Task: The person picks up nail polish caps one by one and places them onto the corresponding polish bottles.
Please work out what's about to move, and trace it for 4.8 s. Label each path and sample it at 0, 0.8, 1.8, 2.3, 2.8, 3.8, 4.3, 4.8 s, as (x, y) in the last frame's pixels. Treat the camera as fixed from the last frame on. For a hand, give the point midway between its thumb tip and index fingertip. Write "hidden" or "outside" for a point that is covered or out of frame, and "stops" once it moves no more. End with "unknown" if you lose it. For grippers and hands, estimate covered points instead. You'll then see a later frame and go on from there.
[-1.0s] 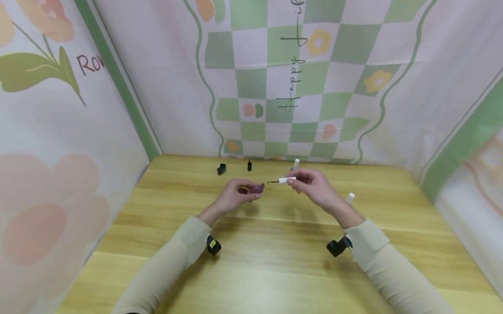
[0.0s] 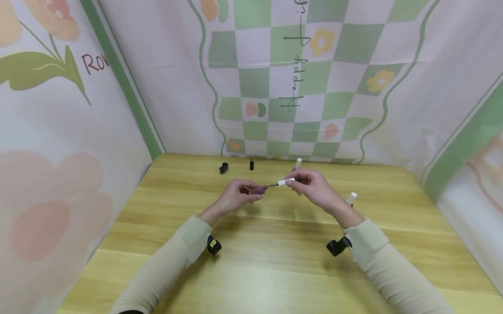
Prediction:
mauve nail polish bottle: (259, 189) (261, 191) (264, 193) (264, 194) (263, 194) (263, 196) stops
white brush cap: (285, 181) (284, 184) (280, 186) (278, 188) (277, 189) (277, 192) stops
left hand: (273, 193) (277, 194) (279, 196) (280, 196) (279, 197) (280, 199) stops
right hand: (296, 182) (295, 183) (291, 187) (289, 189) (288, 187) (292, 190) (293, 191) (294, 195)

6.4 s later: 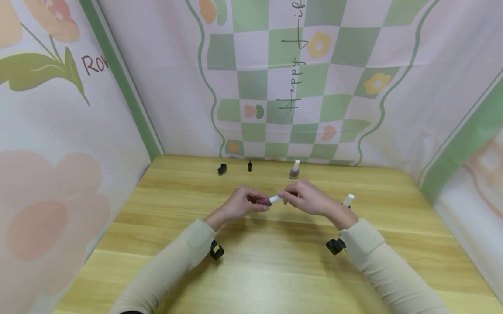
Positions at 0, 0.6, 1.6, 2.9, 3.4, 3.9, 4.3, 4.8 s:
mauve nail polish bottle: (265, 201) (266, 202) (271, 201) (275, 180) (273, 172) stops
white brush cap: (276, 198) (277, 199) (280, 196) (278, 172) (275, 164) (274, 162) stops
left hand: (281, 206) (281, 206) (286, 206) (287, 181) (284, 174) stops
right hand: (292, 200) (292, 201) (293, 197) (289, 171) (287, 163) stops

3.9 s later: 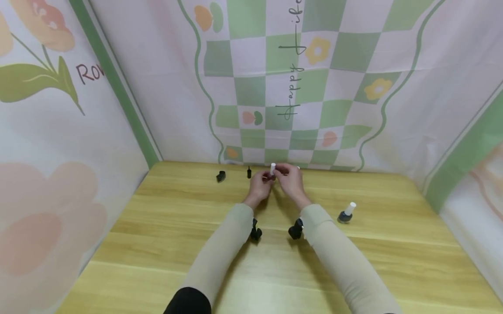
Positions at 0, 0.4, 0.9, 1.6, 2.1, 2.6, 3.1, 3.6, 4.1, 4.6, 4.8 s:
left hand: (283, 177) (283, 177) (281, 177) (277, 180) (266, 188) (240, 191) (228, 181) (229, 178) stops
right hand: (285, 168) (284, 168) (283, 168) (286, 173) (289, 180) (277, 187) (263, 182) (260, 178) (260, 174) stops

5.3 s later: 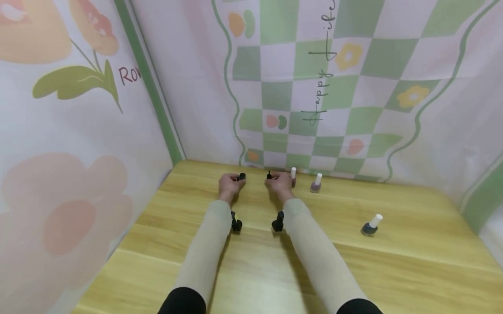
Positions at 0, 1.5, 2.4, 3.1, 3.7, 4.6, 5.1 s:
black nail polish bottle: (240, 177) (264, 192) (276, 199) (280, 202) (281, 204) stops
black brush cap: (269, 176) (294, 190) (304, 194) (302, 196) (302, 198) (298, 201) (297, 202)
left hand: (253, 178) (277, 197) (289, 204) (294, 208) (295, 209) stops
right hand: (279, 177) (305, 195) (316, 195) (315, 194) (314, 196) (311, 199) (309, 200)

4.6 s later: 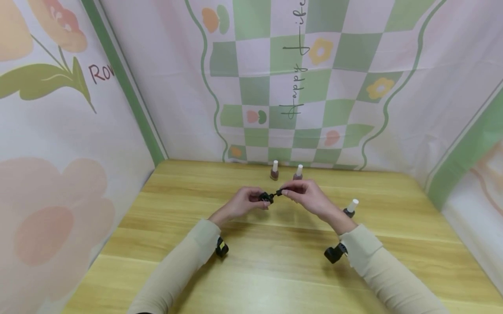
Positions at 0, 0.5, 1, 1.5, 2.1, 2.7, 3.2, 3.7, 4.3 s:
right hand: (292, 190) (291, 191) (289, 194) (289, 199) (291, 202) stops

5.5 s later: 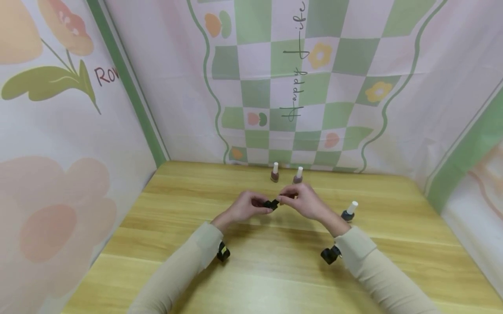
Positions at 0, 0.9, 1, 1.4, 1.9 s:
black nail polish bottle: (270, 205) (263, 199) (261, 198) (252, 193) (240, 188)
black brush cap: (277, 201) (268, 191) (265, 190) (255, 185) (243, 180)
left hand: (283, 209) (274, 201) (272, 200) (262, 194) (251, 189)
right hand: (287, 198) (279, 192) (277, 191) (267, 185) (255, 180)

